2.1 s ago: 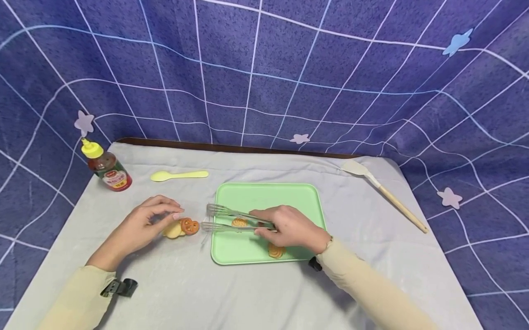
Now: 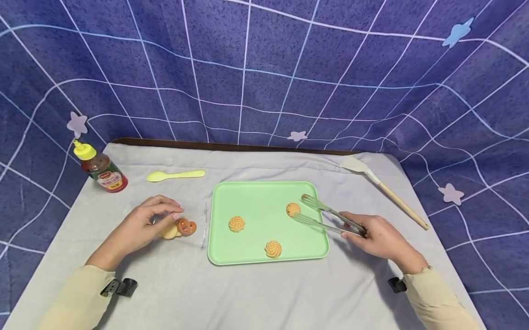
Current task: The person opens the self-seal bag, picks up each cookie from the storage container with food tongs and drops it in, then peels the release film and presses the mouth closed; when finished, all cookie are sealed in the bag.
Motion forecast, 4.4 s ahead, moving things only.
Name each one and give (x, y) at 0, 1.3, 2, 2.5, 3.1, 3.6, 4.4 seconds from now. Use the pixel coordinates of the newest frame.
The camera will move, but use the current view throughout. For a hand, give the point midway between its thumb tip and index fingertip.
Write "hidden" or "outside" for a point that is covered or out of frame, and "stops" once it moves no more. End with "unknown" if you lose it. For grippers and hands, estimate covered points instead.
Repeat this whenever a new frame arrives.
metal food tongs: (331, 221) (312, 216) (243, 218) (221, 222) (214, 225) (219, 225) (260, 225)
round chocolate chip cookie: (293, 210) (279, 210) (209, 220) (187, 227) (170, 230) (182, 236) (182, 236)
right hand: (335, 224) (316, 222) (252, 219) (229, 223) (221, 225) (225, 225) (266, 227)

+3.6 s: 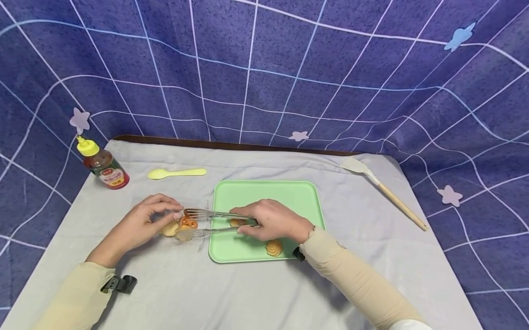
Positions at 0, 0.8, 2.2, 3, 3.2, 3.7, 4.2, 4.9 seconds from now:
metal food tongs: (221, 223) (262, 224) (313, 233) (316, 230) (316, 230) (314, 229) (307, 228) (256, 221)
swirl butter cookie: (274, 247) (274, 247) (279, 233) (281, 226) (281, 226) (280, 225) (272, 225) (222, 222)
right hand: (227, 223) (268, 225) (319, 235) (320, 232) (320, 233) (320, 233) (313, 230) (263, 223)

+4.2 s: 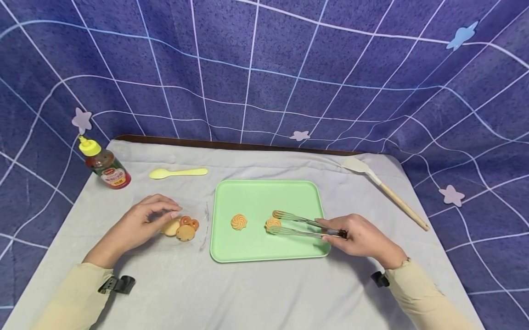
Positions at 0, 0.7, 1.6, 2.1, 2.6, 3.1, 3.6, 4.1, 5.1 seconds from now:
metal food tongs: (308, 227) (258, 221) (214, 221) (232, 224) (260, 221) (270, 224) (279, 220) (278, 220) (271, 221)
swirl butter cookie: (273, 225) (222, 222) (180, 223) stops
right hand: (314, 230) (265, 223) (223, 225) (236, 226) (266, 225) (274, 227) (284, 224) (282, 224) (278, 224)

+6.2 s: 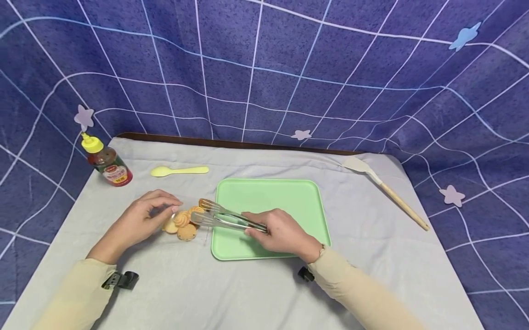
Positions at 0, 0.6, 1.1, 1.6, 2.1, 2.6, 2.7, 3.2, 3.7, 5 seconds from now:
metal food tongs: (231, 219) (219, 218) (228, 220) (266, 203) (346, 208) (353, 219) (350, 220) (348, 226) stops
right hand: (238, 224) (227, 224) (235, 225) (269, 210) (339, 208) (347, 220) (345, 221) (341, 227) (342, 227) (198, 240)

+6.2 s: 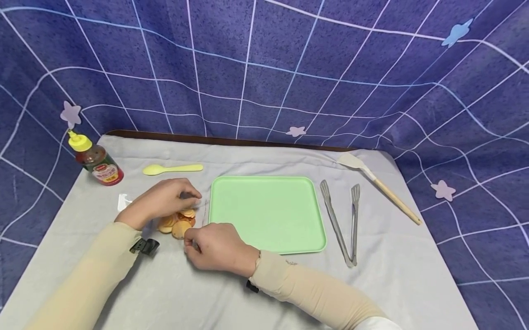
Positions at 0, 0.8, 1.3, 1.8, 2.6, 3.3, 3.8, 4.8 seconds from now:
clear self-seal bag: (173, 221) (183, 221) (189, 222) stops
brown pretzel-shaped cookie: (189, 220) (202, 220) (207, 222) (207, 222) (209, 222) (211, 220) stops
round chocolate chip cookie: (181, 230) (189, 227) (196, 229) (196, 230) (197, 231) (202, 228) stops
swirl butter cookie: (188, 214) (195, 215) (199, 216) stops
thin release film strip: hidden hidden hidden hidden (214, 213) (238, 228) (261, 258) (286, 288)
right hand: (185, 247) (190, 243) (212, 205) (209, 201) (217, 205) (257, 232) (283, 277) (255, 252)

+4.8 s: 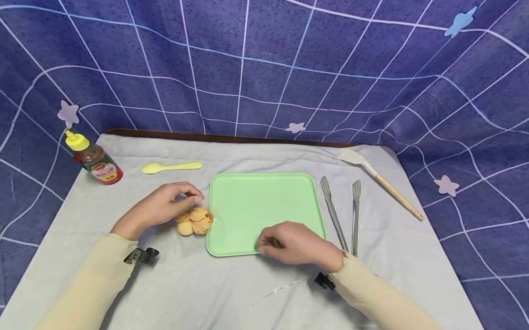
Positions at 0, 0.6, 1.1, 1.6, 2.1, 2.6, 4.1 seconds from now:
clear self-seal bag: (191, 220) (191, 220) (191, 220) (206, 199) (223, 185) (239, 170) (260, 205)
brown pretzel-shaped cookie: (210, 217) (210, 217) (209, 215) (218, 188) (231, 182) (249, 166) hidden
round chocolate chip cookie: (201, 226) (202, 226) (201, 225) (215, 199) hidden hidden hidden
left hand: (196, 199) (196, 198) (193, 198) (192, 177) (188, 159) (198, 148) (238, 182)
right hand: (254, 250) (208, 243) (204, 237) (223, 203) (247, 183) (270, 159) (244, 181)

